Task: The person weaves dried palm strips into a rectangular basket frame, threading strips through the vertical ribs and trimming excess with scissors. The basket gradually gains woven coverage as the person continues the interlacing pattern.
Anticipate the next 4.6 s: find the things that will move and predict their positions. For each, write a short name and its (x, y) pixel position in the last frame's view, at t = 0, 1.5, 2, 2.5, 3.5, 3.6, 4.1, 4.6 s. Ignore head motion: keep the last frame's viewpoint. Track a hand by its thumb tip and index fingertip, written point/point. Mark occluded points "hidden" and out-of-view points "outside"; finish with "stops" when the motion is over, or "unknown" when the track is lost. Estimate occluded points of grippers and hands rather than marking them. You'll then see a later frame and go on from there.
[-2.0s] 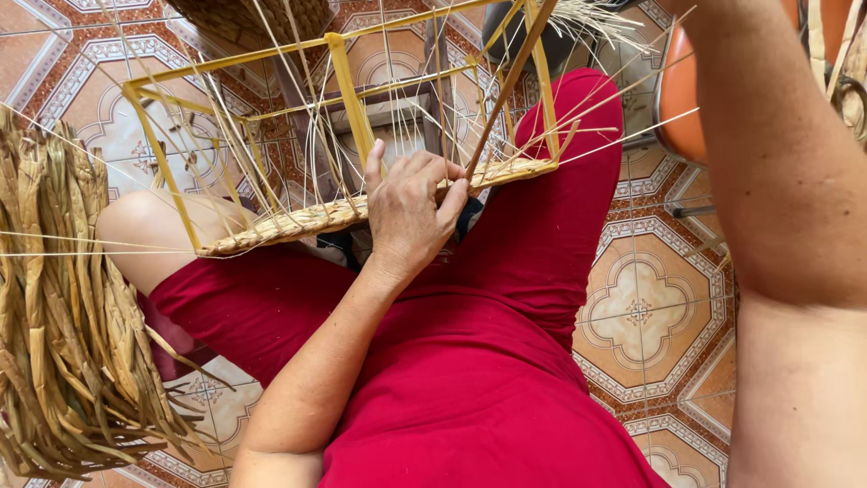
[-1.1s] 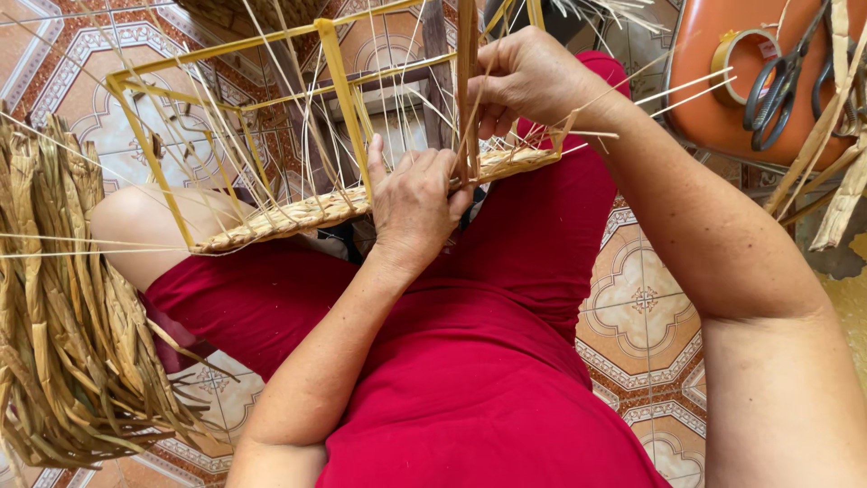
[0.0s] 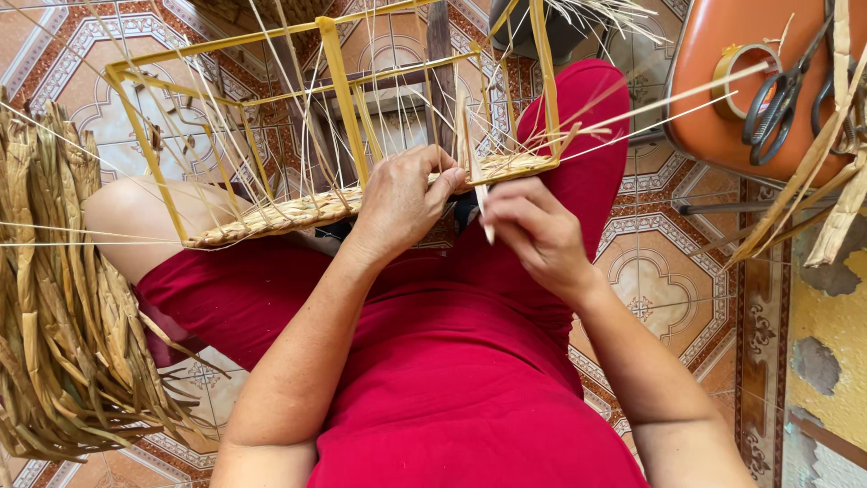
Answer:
dried palm strip: (474, 169) (529, 117) (512, 83) (502, 62) (484, 92) (478, 110) (478, 211) (548, 245)
left hand: (461, 170)/(449, 173) (453, 178)/(440, 142) (470, 181)/(450, 126) (468, 178)/(457, 168) stops
right hand: (493, 224)/(488, 219) (599, 39)/(565, 52) unknown

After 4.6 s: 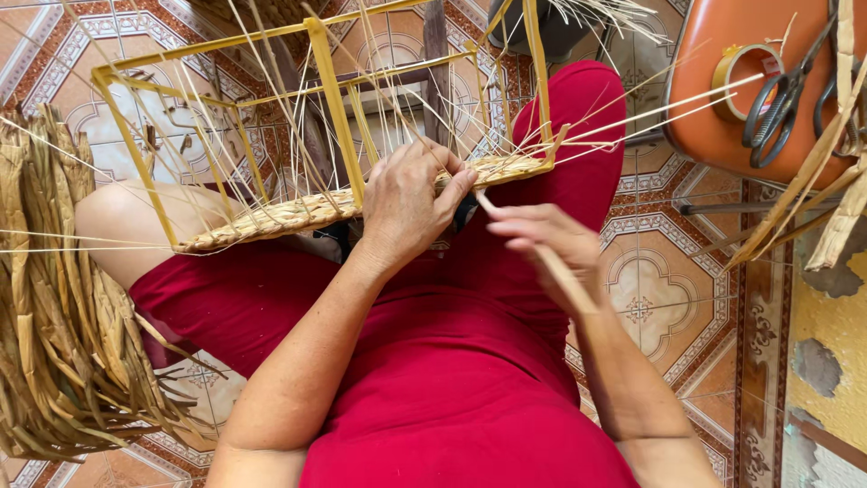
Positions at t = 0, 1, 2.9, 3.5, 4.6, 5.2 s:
dried palm strip: (545, 255) (439, 61) (522, 84) (496, 78) (467, 98) (509, 235)
right hand: (511, 243)/(501, 225) (543, 148)/(547, 90) outside/(540, 6) (513, 6)/(491, 28) (505, 118)/(499, 84) (557, 296)/(566, 303)

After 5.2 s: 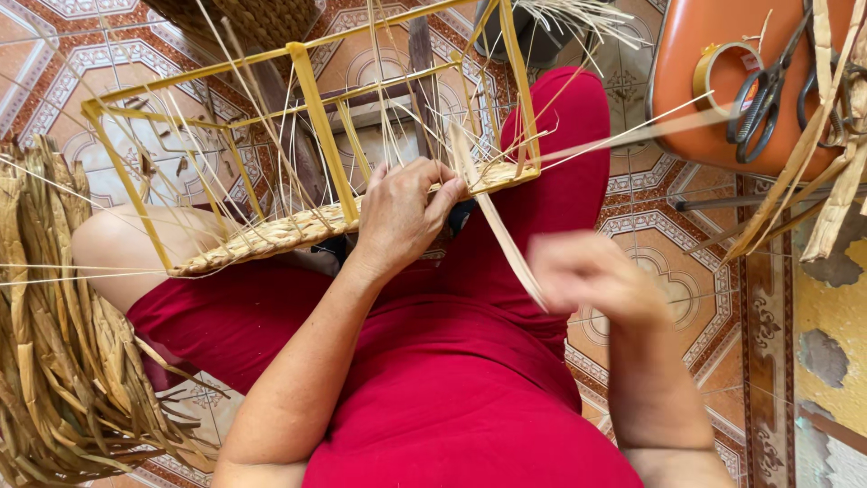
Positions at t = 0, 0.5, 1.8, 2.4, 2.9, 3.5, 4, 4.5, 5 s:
dried palm strip: (501, 237) (535, 292) (535, 288) (419, 43) (514, 91) (482, 103) (492, 112) (490, 112) (483, 124)
left hand: (461, 185)/(451, 188) (468, 183)/(454, 181) (473, 192)/(462, 184) (485, 155)/(473, 173) (475, 194)/(463, 184) (474, 192)/(461, 171) (471, 198)/(467, 183) stops
right hand: (551, 295)/(561, 301) (494, 230)/(489, 236) (497, 187)/(490, 177) (503, 113)/(462, 107) (562, 15)/(555, 41) (465, 72)/(461, 90) (477, 100)/(475, 95) (474, 98)/(475, 94) (466, 133)/(467, 126)

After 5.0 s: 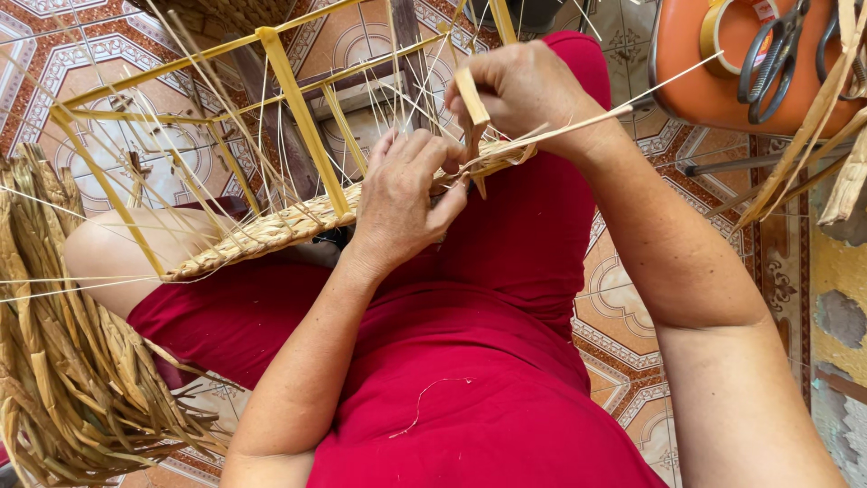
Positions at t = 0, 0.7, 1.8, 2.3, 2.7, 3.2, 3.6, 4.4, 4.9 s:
dried palm strip: (471, 103) (470, 127) (446, 297) (440, 62) (491, 74) (475, 65) (463, 58) (475, 80) (460, 86)
left hand: (459, 182)/(455, 163) (466, 170)/(450, 170) (478, 180)/(465, 169) (467, 142)/(457, 156) (458, 201)/(425, 170) (472, 178)/(460, 152) (464, 166)/(452, 166) (465, 178)/(455, 165) (461, 179)/(443, 154)
right hand: (454, 114)/(454, 107) (494, 212)/(495, 220) (577, 156)/(561, 142) (473, 130)/(462, 95) (489, 7)/outside unknown

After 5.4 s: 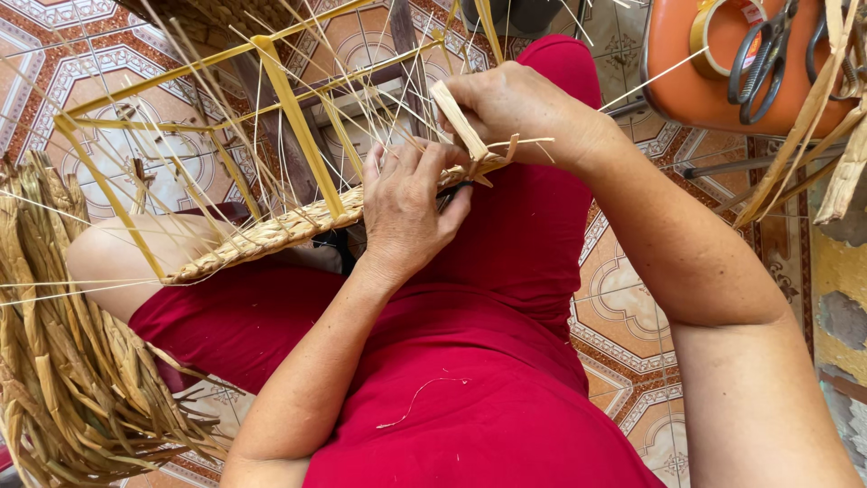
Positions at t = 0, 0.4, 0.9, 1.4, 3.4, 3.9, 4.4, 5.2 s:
dried palm strip: (459, 122) (457, 120) (564, 281) (574, 259) (526, 26) (464, 41) (470, 72) (478, 115)
left hand: (465, 186)/(459, 163) (466, 170)/(459, 167) (473, 167)/(460, 167) (470, 175)/(464, 165) (478, 133)/(472, 122) (461, 113)/(467, 123) (464, 186)/(458, 159) (475, 187)/(460, 175)
right hand: (438, 142)/(449, 114) (521, 169)/(512, 172) (688, 296)/(635, 300) (546, 220)/(550, 243) outside (504, 35)/outside unknown

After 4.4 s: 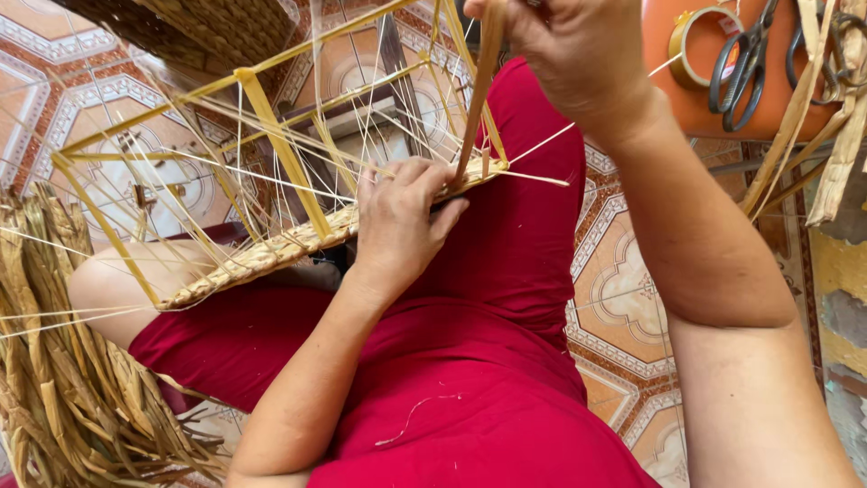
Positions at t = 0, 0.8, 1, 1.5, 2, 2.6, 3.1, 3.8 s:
dried palm strip: (458, 89) (469, 129) (456, 139) (464, 132) (463, 132) (444, 128) (443, 124) (490, 285)
left hand: (460, 197)/(452, 172) (471, 198)/(456, 187) (472, 193)/(452, 178) (464, 196)/(454, 181) (468, 197)/(453, 178) (463, 191)/(460, 180) (457, 179)/(452, 178) (464, 177)/(452, 183)

